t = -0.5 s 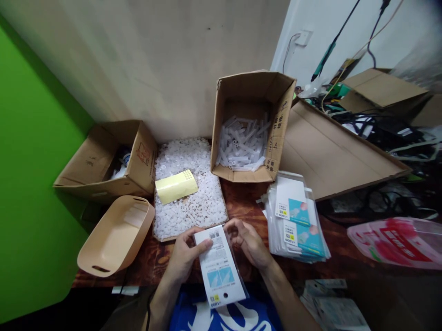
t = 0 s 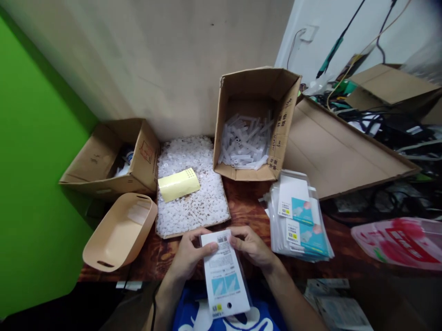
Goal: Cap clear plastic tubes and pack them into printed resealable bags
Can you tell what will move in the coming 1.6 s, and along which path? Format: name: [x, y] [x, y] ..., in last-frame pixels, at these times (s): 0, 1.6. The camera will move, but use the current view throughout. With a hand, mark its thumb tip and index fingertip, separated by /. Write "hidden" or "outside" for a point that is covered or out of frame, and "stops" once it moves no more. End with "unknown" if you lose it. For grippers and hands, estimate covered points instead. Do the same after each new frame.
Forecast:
left hand: [218, 246]/[215, 243] [203, 209]/[205, 209]
right hand: [227, 238]/[222, 246] [284, 183]/[275, 184]

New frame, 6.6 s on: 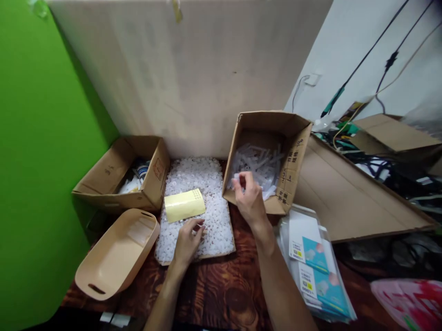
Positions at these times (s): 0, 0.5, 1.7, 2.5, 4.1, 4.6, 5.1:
printed white and teal resealable bag: [306, 239] [306, 239] [306, 239] [306, 239] [304, 242] [296, 248] [231, 251]
clear plastic tube: [238, 180] [222, 238] [246, 240] [240, 233] hidden hidden [261, 236]
small white tube cap: [200, 226] [212, 233] hidden hidden hidden hidden hidden
small white tube cap: hidden hidden [212, 186] [225, 229] hidden hidden hidden
left hand: [203, 227]/[206, 225] [212, 233]/[208, 230] [217, 187]/[216, 186] [224, 229]/[226, 226] [305, 250]/[284, 247] [281, 239]/[279, 238] [220, 249]/[214, 247]
right hand: [239, 178]/[238, 175] [217, 238]/[215, 235] [240, 236]/[236, 228] [235, 232]/[234, 230] unknown

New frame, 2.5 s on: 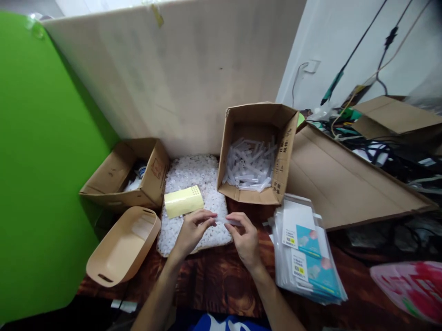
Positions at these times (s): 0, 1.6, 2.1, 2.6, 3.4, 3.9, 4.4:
printed white and teal resealable bag: [300, 227] [297, 228] [287, 234] [222, 239] [177, 257] [131, 289] [107, 299]
clear plastic tube: [230, 222] hidden hidden [253, 224] [192, 224] [154, 228] [116, 231]
left hand: [214, 219]/[217, 217] [294, 235]/[276, 233] [270, 225]/[270, 225] [209, 237]/[205, 236] [147, 258]/[152, 260] [99, 300]/[125, 274] [82, 305]/[101, 285]

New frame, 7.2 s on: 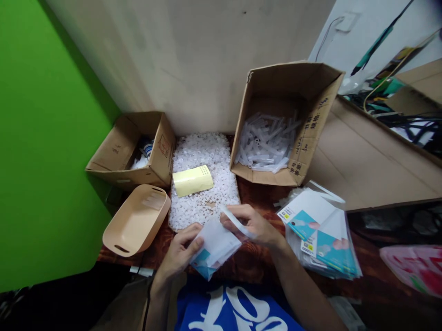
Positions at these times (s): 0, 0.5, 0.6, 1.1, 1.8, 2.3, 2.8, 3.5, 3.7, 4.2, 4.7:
printed white and teal resealable bag: [215, 246] [212, 258] [212, 257] [207, 259] [206, 264] [196, 257] [205, 251] [201, 235] [212, 214] [220, 261] [226, 258]
clear plastic tube: hidden hidden hidden hidden hidden [233, 219] [213, 241] hidden hidden hidden hidden
left hand: [205, 238]/[213, 243] [211, 243]/[207, 258] [209, 240]/[206, 255] [206, 243]/[203, 256] [204, 250]/[200, 264] [193, 242]/[194, 251] [201, 234]/[202, 245] [191, 225]/[196, 229] [209, 234]/[213, 219] [227, 218]/[231, 213] [227, 213]/[228, 218]
right hand: [223, 226]/[230, 235] [228, 249]/[222, 251] [224, 245]/[218, 244] [222, 257]/[215, 257] [220, 261]/[219, 259] [241, 215]/[238, 212] [225, 235]/[215, 237] [226, 214]/[227, 219] [225, 214]/[219, 208] [221, 229]/[219, 227] [222, 230]/[217, 224]

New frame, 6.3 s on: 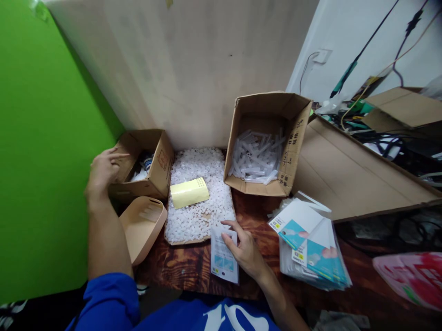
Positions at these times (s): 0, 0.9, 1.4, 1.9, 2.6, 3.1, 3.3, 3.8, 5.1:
printed white and teal resealable bag: [224, 254] [217, 216] [222, 209] [226, 229] [230, 244] [232, 246] [232, 245] [232, 245] [236, 248]
right hand: [224, 234]/[221, 224] [241, 226]/[230, 210] [236, 220]/[234, 222] [237, 249]/[239, 246] [245, 272]/[245, 273] [246, 270]/[249, 278] [247, 268]/[250, 276] [247, 265]/[249, 275] [251, 260]/[254, 277]

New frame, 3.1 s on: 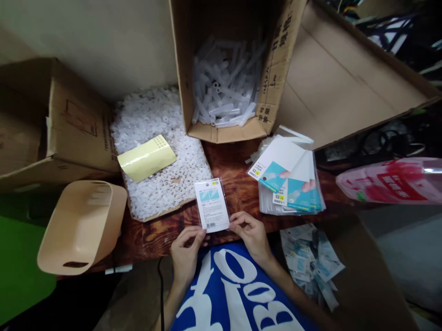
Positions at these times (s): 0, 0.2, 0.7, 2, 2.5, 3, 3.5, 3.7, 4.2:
left hand: [204, 232]/[206, 235] [203, 230]/[205, 233] [206, 228]/[207, 231] [188, 220]/[193, 222] [215, 225]/[211, 223] [210, 229]/[206, 231] [202, 218]/[204, 223] [205, 217]/[205, 226] [208, 217]/[208, 236]
right hand: [229, 224]/[232, 229] [229, 222]/[233, 228] [229, 218]/[232, 226] [233, 212]/[237, 226] [224, 219]/[234, 205] [214, 223]/[220, 211] [224, 210]/[228, 213] [225, 212]/[232, 215] [230, 201]/[233, 219]

